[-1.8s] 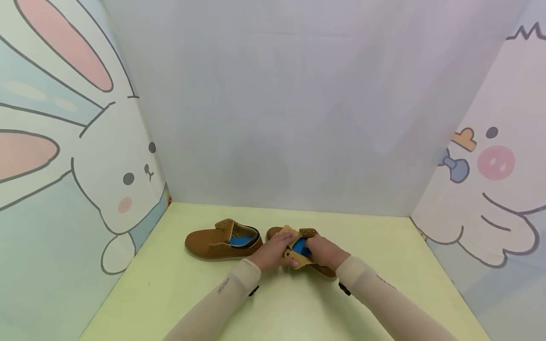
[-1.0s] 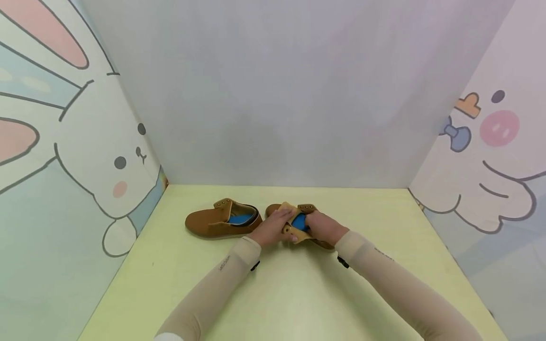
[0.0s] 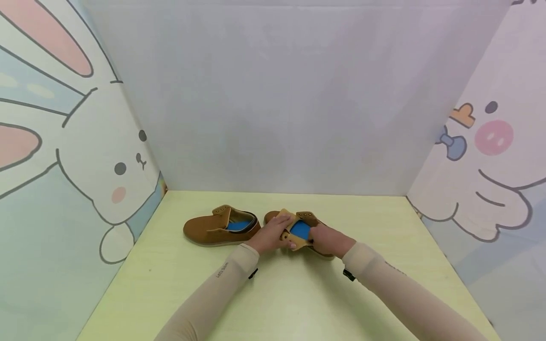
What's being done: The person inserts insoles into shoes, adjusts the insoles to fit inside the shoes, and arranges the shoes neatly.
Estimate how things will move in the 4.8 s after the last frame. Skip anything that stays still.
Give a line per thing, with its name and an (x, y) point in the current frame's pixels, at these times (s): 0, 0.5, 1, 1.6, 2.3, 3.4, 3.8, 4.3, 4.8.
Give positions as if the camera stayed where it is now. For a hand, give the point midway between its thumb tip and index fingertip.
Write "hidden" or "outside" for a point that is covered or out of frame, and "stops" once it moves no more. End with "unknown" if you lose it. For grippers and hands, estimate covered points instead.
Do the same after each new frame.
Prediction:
blue insole: (302, 230) (302, 231) (301, 230) (302, 231) (302, 231) (303, 232) (302, 233) (303, 232) (312, 236)
right hand: (313, 247) (317, 245) (315, 246) (316, 246) (315, 244) (317, 246) (315, 246) (317, 246) (311, 228)

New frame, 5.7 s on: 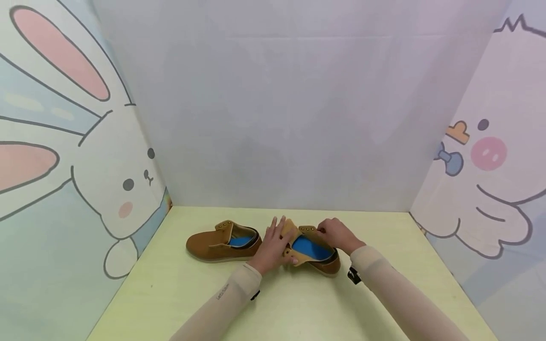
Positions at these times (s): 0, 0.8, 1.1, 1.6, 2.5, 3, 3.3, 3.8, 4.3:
left hand: (297, 246) (300, 244) (305, 254) (295, 257) (299, 245) (301, 240) (306, 241) (304, 246) (306, 246)
right hand: (319, 239) (319, 237) (319, 236) (319, 237) (319, 236) (317, 241) (321, 254) (326, 249) (334, 252)

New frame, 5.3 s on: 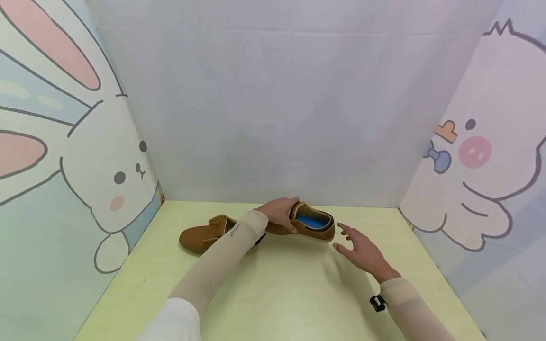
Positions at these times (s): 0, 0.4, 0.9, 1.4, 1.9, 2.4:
brown leather shoe: (295, 223) (285, 204) (253, 193) (229, 197) (225, 207) (225, 209)
blue insole: (311, 223) (299, 202) (269, 191) (243, 193) (237, 204) (238, 209)
left hand: (301, 222) (289, 203) (258, 192) (232, 194) (225, 205) (225, 209)

